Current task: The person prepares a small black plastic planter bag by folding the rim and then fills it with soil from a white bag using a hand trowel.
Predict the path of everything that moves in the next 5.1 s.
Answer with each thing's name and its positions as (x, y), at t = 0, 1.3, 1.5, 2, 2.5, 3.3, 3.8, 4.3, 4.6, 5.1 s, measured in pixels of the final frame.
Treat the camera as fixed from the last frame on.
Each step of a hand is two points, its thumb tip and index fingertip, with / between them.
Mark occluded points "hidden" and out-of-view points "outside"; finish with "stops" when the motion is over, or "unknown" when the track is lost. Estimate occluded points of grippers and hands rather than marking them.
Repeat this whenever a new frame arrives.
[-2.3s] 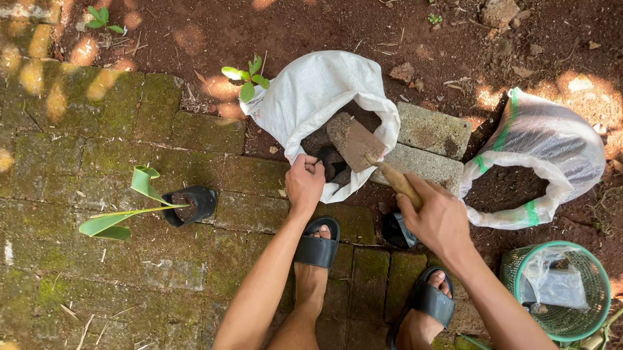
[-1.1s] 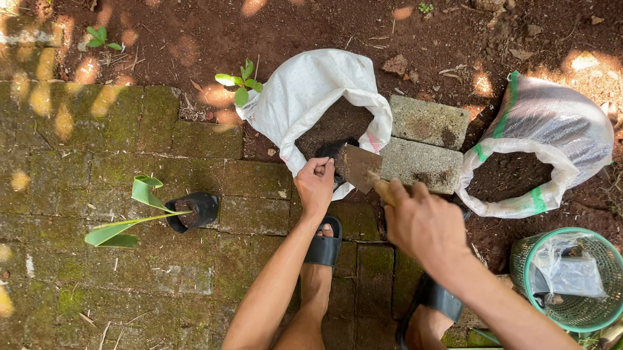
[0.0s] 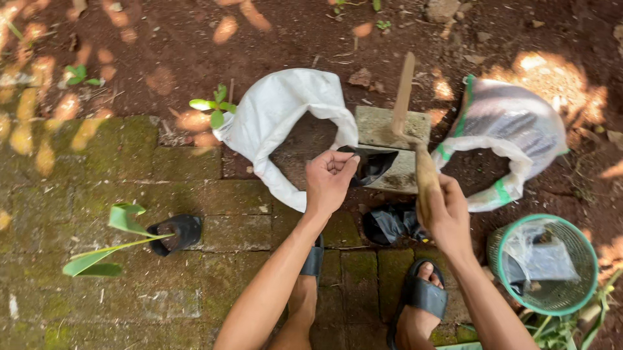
hand trowel with wooden handle: (409, 138) (442, 199) (434, 203) (401, 193) (422, 186) (413, 182) (417, 181) (428, 121) (381, 107) (394, 109)
left hand: (355, 158)/(352, 154) (363, 164)/(362, 166) (372, 179)/(372, 179) (370, 183)/(369, 182) (372, 179)/(368, 177) (372, 173)/(364, 178) (371, 173)/(363, 178) (371, 179)/(368, 180) (362, 180)/(360, 179) (360, 173)/(360, 172)
right hand: (434, 187)/(425, 179) (449, 251)/(453, 216) (429, 254)/(438, 221) (397, 239)/(408, 208) (426, 242)/(438, 207) (414, 250)/(424, 206) (422, 252)/(424, 212) (402, 181)/(424, 175) (388, 167)/(399, 146) (397, 171)/(408, 151)

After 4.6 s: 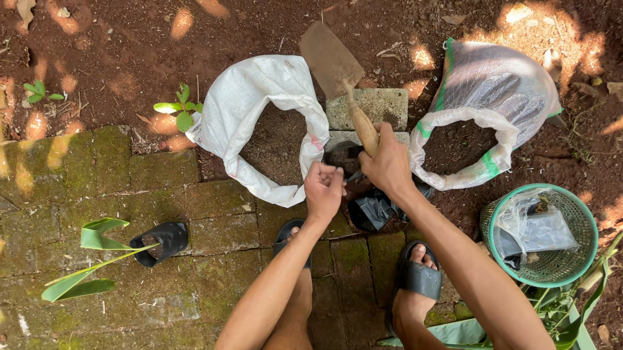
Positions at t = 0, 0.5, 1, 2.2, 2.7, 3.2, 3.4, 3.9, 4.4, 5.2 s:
hand trowel with wooden handle: (349, 89) (364, 91) (375, 94) (378, 156) (394, 158) (388, 155) (391, 156) (385, 146) (524, 117) (446, 197)
small black plastic planter bag: (345, 159) (355, 157) (359, 156) (346, 157) (353, 155) (353, 154) (353, 154) (358, 153) (362, 157) (382, 159)
left hand: (339, 171)/(337, 170) (335, 164)/(335, 163) (341, 152)/(338, 148) (334, 151)/(335, 145) (338, 153)/(339, 146) (343, 155)/(344, 148) (345, 156)/(345, 150) (344, 155)/(345, 150) (340, 158)/(341, 156) (368, 153)/(368, 148)
right hand: (363, 155)/(373, 131) (374, 158)/(384, 135) (377, 150)/(387, 136) (350, 164)/(360, 156) (359, 157)/(370, 147) (365, 156)/(373, 150) (359, 155)/(368, 148) (356, 160)/(364, 144) (487, 155)/(492, 142) (447, 200)/(435, 202)

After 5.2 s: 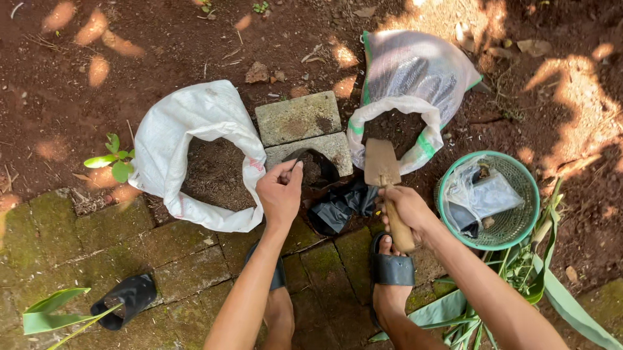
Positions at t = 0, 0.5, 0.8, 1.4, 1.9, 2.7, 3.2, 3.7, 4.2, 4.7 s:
hand trowel with wooden handle: (386, 190) (391, 185) (403, 194) (381, 223) (348, 208) (333, 146) (309, 154) (300, 158) (397, 193) (380, 181)
small black plastic planter bag: (311, 169) (307, 169) (300, 171) (289, 174) (285, 179) (286, 176) (287, 175) (290, 173) (292, 177) (296, 172)
left hand: (296, 167)/(296, 161) (290, 169)/(289, 163) (283, 171)/(282, 167) (274, 174)/(276, 179) (277, 184)/(278, 188) (270, 184)/(272, 186) (273, 182)/(275, 180) (274, 180)/(276, 178) (277, 175)/(267, 169) (280, 158)/(280, 153)
right hand: (386, 192)/(378, 196) (391, 185)/(383, 191) (407, 199)/(394, 202) (393, 234)/(380, 239) (353, 213)/(352, 220) (349, 173)/(350, 185) (282, 172)/(285, 164) (274, 180)/(285, 171) (403, 202)/(393, 211) (375, 180)/(370, 184)

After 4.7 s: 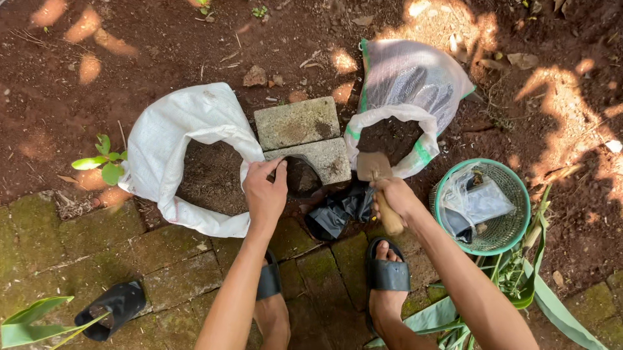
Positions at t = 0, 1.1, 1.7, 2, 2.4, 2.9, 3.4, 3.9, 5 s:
hand trowel with wooden handle: (380, 187) (377, 214) (342, 215) (339, 202) (340, 200) (335, 120) (298, 148) (306, 166) (308, 152)
left hand: (282, 163)/(283, 157) (274, 181)/(271, 191) (280, 189)/(281, 194) (280, 190)/(281, 194) (276, 189)/(276, 193) (269, 187)/(271, 190) (271, 184)/(274, 187) (274, 185)/(276, 188) (278, 177)/(279, 179)
right hand: (375, 185)/(370, 189) (386, 233)/(373, 233) (357, 233)/(350, 236) (348, 227)/(351, 223) (353, 246)/(357, 221) (300, 162)/(307, 145) (279, 178)/(294, 159) (282, 181)/(294, 169) (279, 177)/(296, 160)

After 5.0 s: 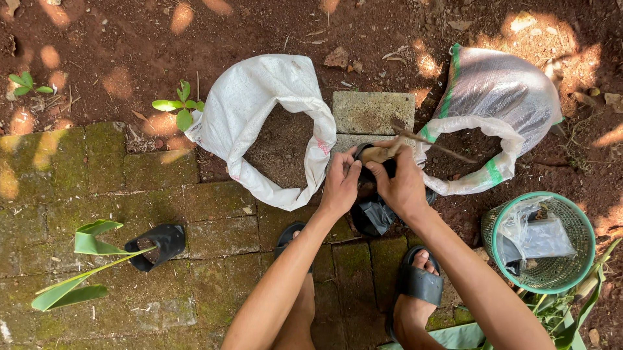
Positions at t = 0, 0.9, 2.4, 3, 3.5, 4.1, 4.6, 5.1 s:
hand trowel with wooden handle: (401, 144) (406, 155) (475, 155) (319, 214) (286, 182) (292, 182) (299, 183) (306, 188)
left hand: (357, 161)/(356, 164) (363, 163)/(345, 169) (359, 161)/(355, 167) (260, 176)/(236, 186) (245, 177)/(243, 176) (248, 171)/(228, 175) (246, 175)/(229, 178) (260, 176)/(249, 175)
right hand: (363, 161)/(385, 148) (376, 169)/(398, 157) (421, 164)/(446, 149) (321, 224)/(325, 212) (282, 182)/(288, 191) (293, 190)/(300, 182) (303, 201)/(306, 191) (312, 198)/(314, 191)

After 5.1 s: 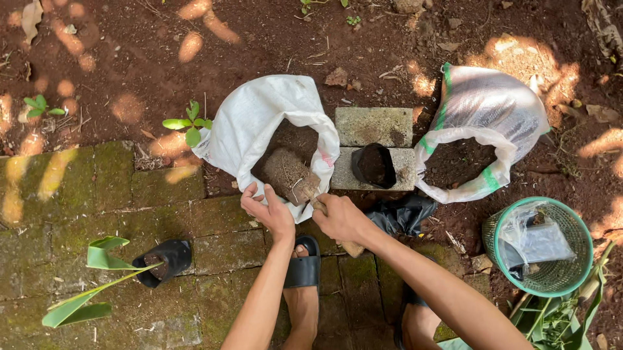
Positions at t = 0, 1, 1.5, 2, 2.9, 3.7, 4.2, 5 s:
hand trowel with wooden handle: (311, 198) (420, 205) (430, 204) (426, 194) (456, 195) (424, 190) (419, 189) (466, 147)
left hand: (267, 187)/(257, 187) (356, 179)/(350, 174) (358, 165)/(355, 173) (367, 177)/(366, 184) (354, 170)/(354, 175) (360, 178)/(358, 183) stops
right hand: (319, 208)/(319, 202) (443, 227)/(436, 230) (452, 221)/(447, 225) (431, 202)/(446, 216) (467, 196)/(472, 212) (439, 200)/(455, 205) (421, 191)/(427, 196) (471, 180)/(471, 165)

